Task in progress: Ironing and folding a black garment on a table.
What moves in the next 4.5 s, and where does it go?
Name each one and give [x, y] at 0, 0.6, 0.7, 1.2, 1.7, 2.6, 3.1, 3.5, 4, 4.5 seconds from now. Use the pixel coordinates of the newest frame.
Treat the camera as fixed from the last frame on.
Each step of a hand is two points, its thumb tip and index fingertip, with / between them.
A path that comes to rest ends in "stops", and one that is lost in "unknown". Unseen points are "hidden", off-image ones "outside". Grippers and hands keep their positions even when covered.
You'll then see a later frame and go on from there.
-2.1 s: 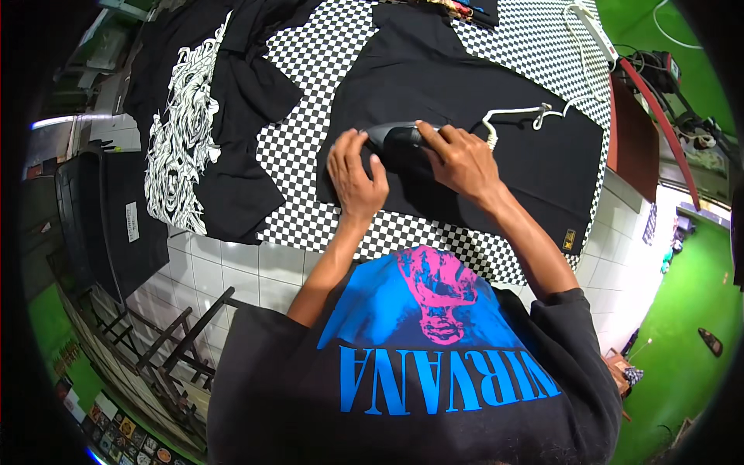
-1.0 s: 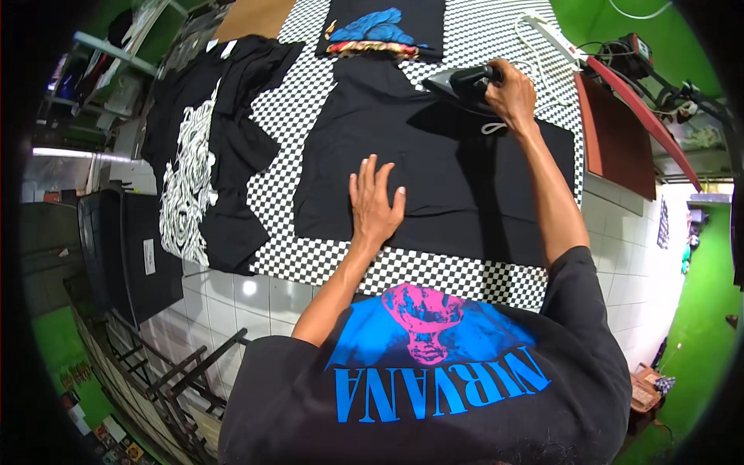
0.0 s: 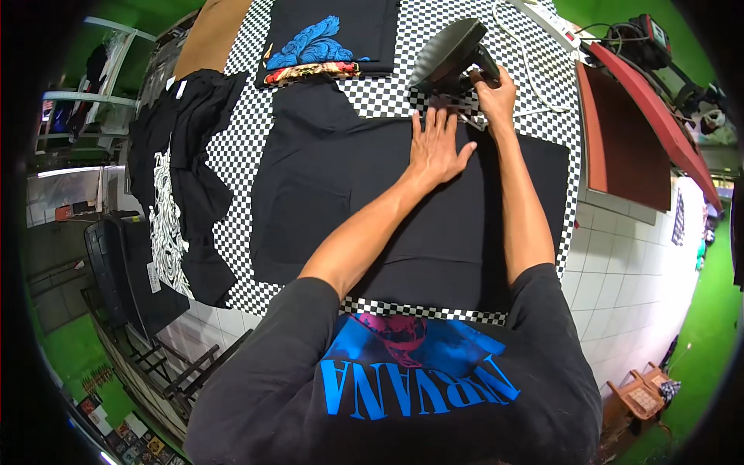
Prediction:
black corded clothes iron: [456, 60] [452, 57] [452, 57] [452, 57] [452, 57] [452, 57] [452, 57] [453, 57] [353, 159] [283, 271]
black T-shirt with small gold label: [407, 209] [407, 209] [407, 209] [392, 196] [396, 200] stops
left hand: [472, 144]/[452, 110] [325, 244]/[322, 235] [302, 241]/[303, 231] [272, 219]/[280, 216] [307, 230]/[294, 207] [319, 222]/[299, 194] [433, 195]/[425, 157] [463, 171]/[456, 137] [375, 273]/[376, 264] [300, 270]/[283, 254]
right hand: [472, 75]/[482, 70] [355, 191]/[355, 172] [351, 187]/[349, 171] [343, 249]/[328, 242] [342, 250]/[332, 226] [360, 241]/[361, 213] [449, 175]/[455, 153] [472, 76]/[487, 59] [418, 116]/[417, 87] [312, 238]/[296, 223]

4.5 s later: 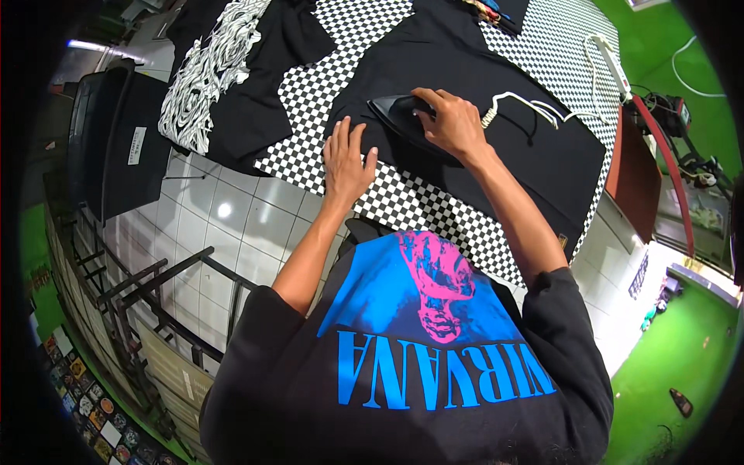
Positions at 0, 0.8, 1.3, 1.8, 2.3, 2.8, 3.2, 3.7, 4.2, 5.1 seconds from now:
black corded clothes iron: [409, 119] [428, 108] [472, 111] [580, 85] [571, 57] stops
black T-shirt with small gold label: [465, 134] [465, 134] [465, 134] [465, 134] [465, 134] [465, 134] [465, 134] [472, 125] [475, 124] [465, 157]
left hand: [372, 151]/[364, 126] [386, 141]/[374, 111] [381, 140]/[369, 112] [486, 150]/[490, 125] [540, 136]/[546, 113] [542, 110]/[539, 84] [445, 104]/[434, 76] [335, 123]/[312, 115] [327, 125]/[311, 116] [350, 170]/[340, 148]
right hand: [424, 113]/[417, 93] [444, 94]/[445, 76] [494, 108]/[491, 86] [595, 93]/[599, 78] [576, 70]/[583, 65] [550, 118]/[555, 104] [565, 184]/[579, 175] [556, 250]/[566, 253] [566, 244]/[569, 245] [556, 278]/[570, 277]

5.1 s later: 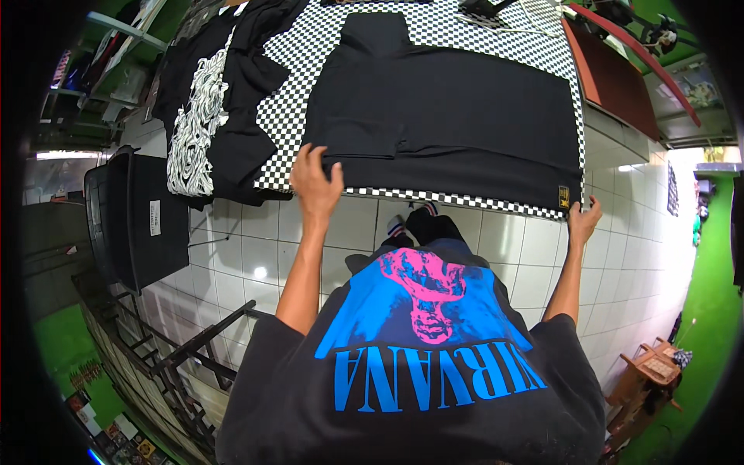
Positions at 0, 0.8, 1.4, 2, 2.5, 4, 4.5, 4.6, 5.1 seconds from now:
black T-shirt with small gold label: [439, 122] [433, 130] [433, 127] [446, 128] [447, 125] [446, 146] [452, 146] [451, 147] [438, 136]
left hand: [334, 164]/[319, 148] [373, 71]/[359, 54] [370, 71]/[354, 57] [366, 26]/[342, 27] [340, 30]/[335, 40] [435, 114]/[435, 102] [437, 119]/[437, 113] [436, 121]/[436, 116] [324, 133]/[314, 133]
right hand: [579, 203]/[592, 197] [422, 52]/[423, 44] [406, 26]/[411, 15] [537, 76]/[528, 58] [569, 109]/[567, 98] [564, 140]/[569, 144] [571, 152]/[573, 155] [570, 155]/[574, 154] [455, 139]/[455, 132]

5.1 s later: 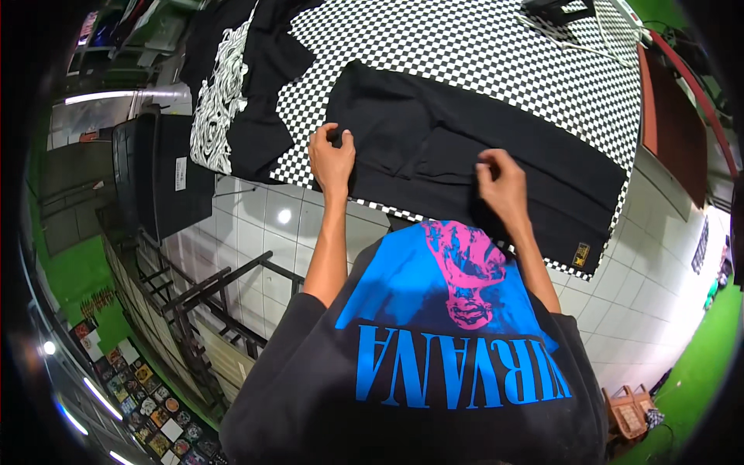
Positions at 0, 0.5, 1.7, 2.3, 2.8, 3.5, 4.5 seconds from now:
left hand: [344, 131]/[335, 128] [348, 128]/[344, 130] [361, 69]/[356, 75] [429, 119]/[423, 86] [445, 137]/[448, 112] [499, 133]/[492, 102] [380, 96]/[368, 70]
right hand: [483, 165]/[485, 156] [398, 172]/[399, 162] [409, 184]/[404, 161] [547, 175]/[546, 159] [581, 195]/[581, 180] [582, 169]/[589, 144] [411, 194]/[403, 177]

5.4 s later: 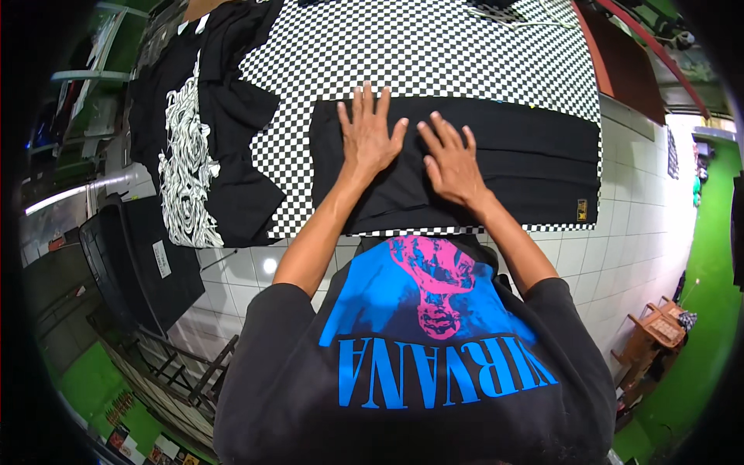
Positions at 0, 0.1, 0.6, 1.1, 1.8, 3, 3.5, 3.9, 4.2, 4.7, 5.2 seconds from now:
black corded clothes iron: [494, 3] [494, 3] [494, 3] [494, 3] outside [572, 134] [489, 118] [435, 115] [403, 103] [373, 119] [371, 133]
left hand: [403, 120]/[385, 88] [419, 122]/[404, 90] [409, 131]/[395, 100] [513, 80]/[498, 56] [508, 79]/[497, 56] [492, 162]/[482, 136] [453, 164]/[433, 144] [370, 141]/[349, 125] [347, 127]/[336, 106] [330, 127]/[323, 105] [325, 119]/[323, 102]
right hand: [428, 160]/[423, 126] [452, 136]/[451, 104] [544, 147]/[544, 122] [532, 64]/[531, 46] outside [583, 131]/[579, 114] [496, 108]/[488, 90] [447, 103]/[437, 84] [418, 92]/[409, 71] [389, 106]/[388, 90] [390, 124]/[391, 107]

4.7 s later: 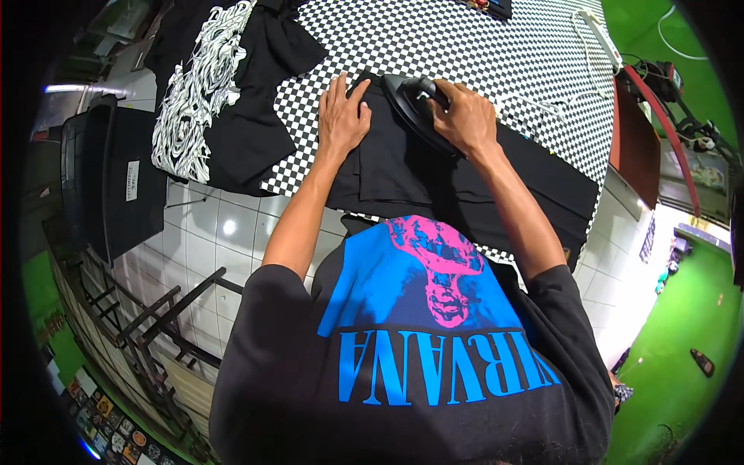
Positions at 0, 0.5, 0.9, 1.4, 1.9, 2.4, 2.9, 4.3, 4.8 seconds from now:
black corded clothes iron: [418, 108] [412, 120] [407, 141] [401, 182] [467, 123] [479, 36] [498, 55] stops
left hand: [363, 102]/[365, 79] [361, 93]/[365, 76] [360, 89]/[366, 75] [367, 93]/[369, 74] [363, 85]/[359, 66] [395, 124]/[397, 110] [365, 206]/[371, 191] [387, 120]/[383, 97] [389, 147]/[390, 114]
right hand: [434, 103]/[438, 89] [429, 120]/[435, 105] [427, 136]/[427, 118] [425, 188]/[421, 166] [505, 125]/[502, 105] [498, 46]/[506, 40] [517, 77]/[525, 69] [453, 135]/[458, 117] [449, 165]/[445, 143]

